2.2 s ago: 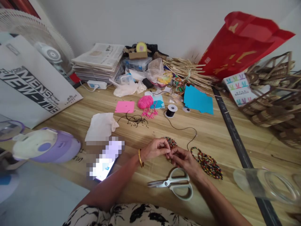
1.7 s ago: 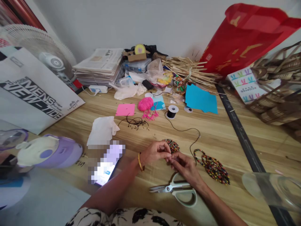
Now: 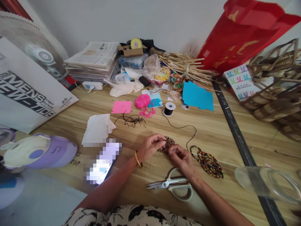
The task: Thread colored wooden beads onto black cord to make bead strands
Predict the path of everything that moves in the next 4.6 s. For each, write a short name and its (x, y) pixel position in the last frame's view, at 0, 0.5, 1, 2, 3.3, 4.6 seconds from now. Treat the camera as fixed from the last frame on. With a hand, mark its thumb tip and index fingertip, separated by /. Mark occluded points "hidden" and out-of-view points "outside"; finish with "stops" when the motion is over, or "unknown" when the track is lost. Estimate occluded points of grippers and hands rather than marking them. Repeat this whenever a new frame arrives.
left hand: (166, 144)/(167, 142) (169, 149)/(165, 152) (169, 150)/(165, 153) (163, 143)/(160, 146) (157, 148)/(158, 150) (165, 150)/(164, 148)

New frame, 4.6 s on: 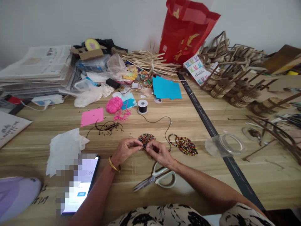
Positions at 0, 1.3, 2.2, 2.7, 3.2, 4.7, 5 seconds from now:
left hand: (142, 148)/(142, 146) (143, 149)/(143, 147) (144, 150)/(144, 149) (145, 149)/(144, 150) (145, 150)/(144, 151) (136, 144)/(138, 145) (137, 144)/(139, 144)

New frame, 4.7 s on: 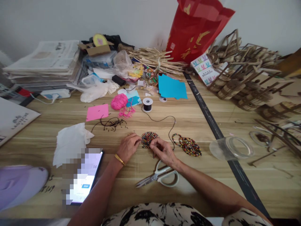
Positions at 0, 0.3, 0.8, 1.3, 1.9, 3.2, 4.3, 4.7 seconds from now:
left hand: (140, 141)/(142, 143) (141, 141)/(143, 141) (141, 141)/(143, 142) (145, 143)/(145, 142) (147, 146)/(147, 144) (149, 148)/(149, 146) (148, 147)/(147, 149) (145, 148)/(143, 149)
right hand: (151, 146)/(152, 148) (151, 146)/(152, 148) (150, 146)/(152, 148) (151, 146)/(152, 148) (151, 146)/(152, 148) (150, 147)/(151, 149) (149, 151)/(150, 150) (157, 141)/(157, 145)

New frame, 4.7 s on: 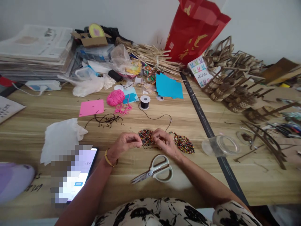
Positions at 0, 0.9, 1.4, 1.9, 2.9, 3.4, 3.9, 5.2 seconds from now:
left hand: (142, 144)/(140, 146) (145, 145)/(144, 147) (143, 145)/(143, 147) (137, 136)/(138, 137) (137, 136)/(139, 137) (138, 137)/(140, 137) (138, 136)/(139, 137) (144, 143)/(145, 141)
right hand: (154, 139)/(154, 142) (144, 148)/(145, 146) (144, 147)/(145, 148) (145, 148)/(144, 149) (145, 150)/(144, 152) (145, 149)/(143, 151) (145, 149)/(144, 151) (148, 144)/(148, 146)

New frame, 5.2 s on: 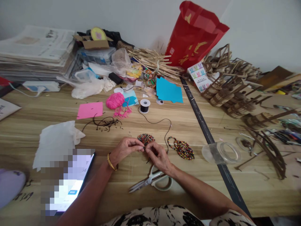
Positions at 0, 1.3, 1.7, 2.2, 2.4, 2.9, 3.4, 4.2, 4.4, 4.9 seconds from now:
left hand: (143, 149)/(144, 147) (143, 149)/(144, 148) (143, 149)/(144, 148) (143, 149)/(144, 147) (143, 149)/(144, 147) (144, 149)/(145, 147) (144, 149)/(145, 148) (144, 152)/(144, 150) (144, 153)/(142, 151) (142, 150)/(139, 151)

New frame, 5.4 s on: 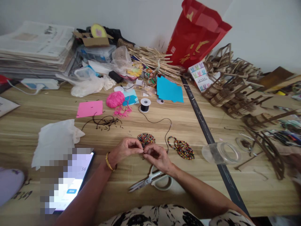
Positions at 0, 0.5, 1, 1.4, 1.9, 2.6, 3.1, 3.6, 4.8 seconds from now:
black cord: (143, 153) (144, 153) (144, 153) (144, 153) (144, 153) (144, 153) (146, 149) stops
left hand: (144, 152)/(141, 152) (139, 141)/(138, 142) (135, 139)/(137, 139) (135, 140)/(137, 141) (136, 140)/(136, 142) (135, 140)/(137, 142) (140, 143)/(140, 143) (142, 148)/(142, 146) (142, 149)/(142, 147)
right hand: (144, 156)/(144, 153) (145, 153)/(145, 154) (145, 153)/(144, 154) (144, 153)/(143, 153) (145, 153)/(144, 155) (145, 153)/(144, 155) (147, 150)/(147, 152) stops

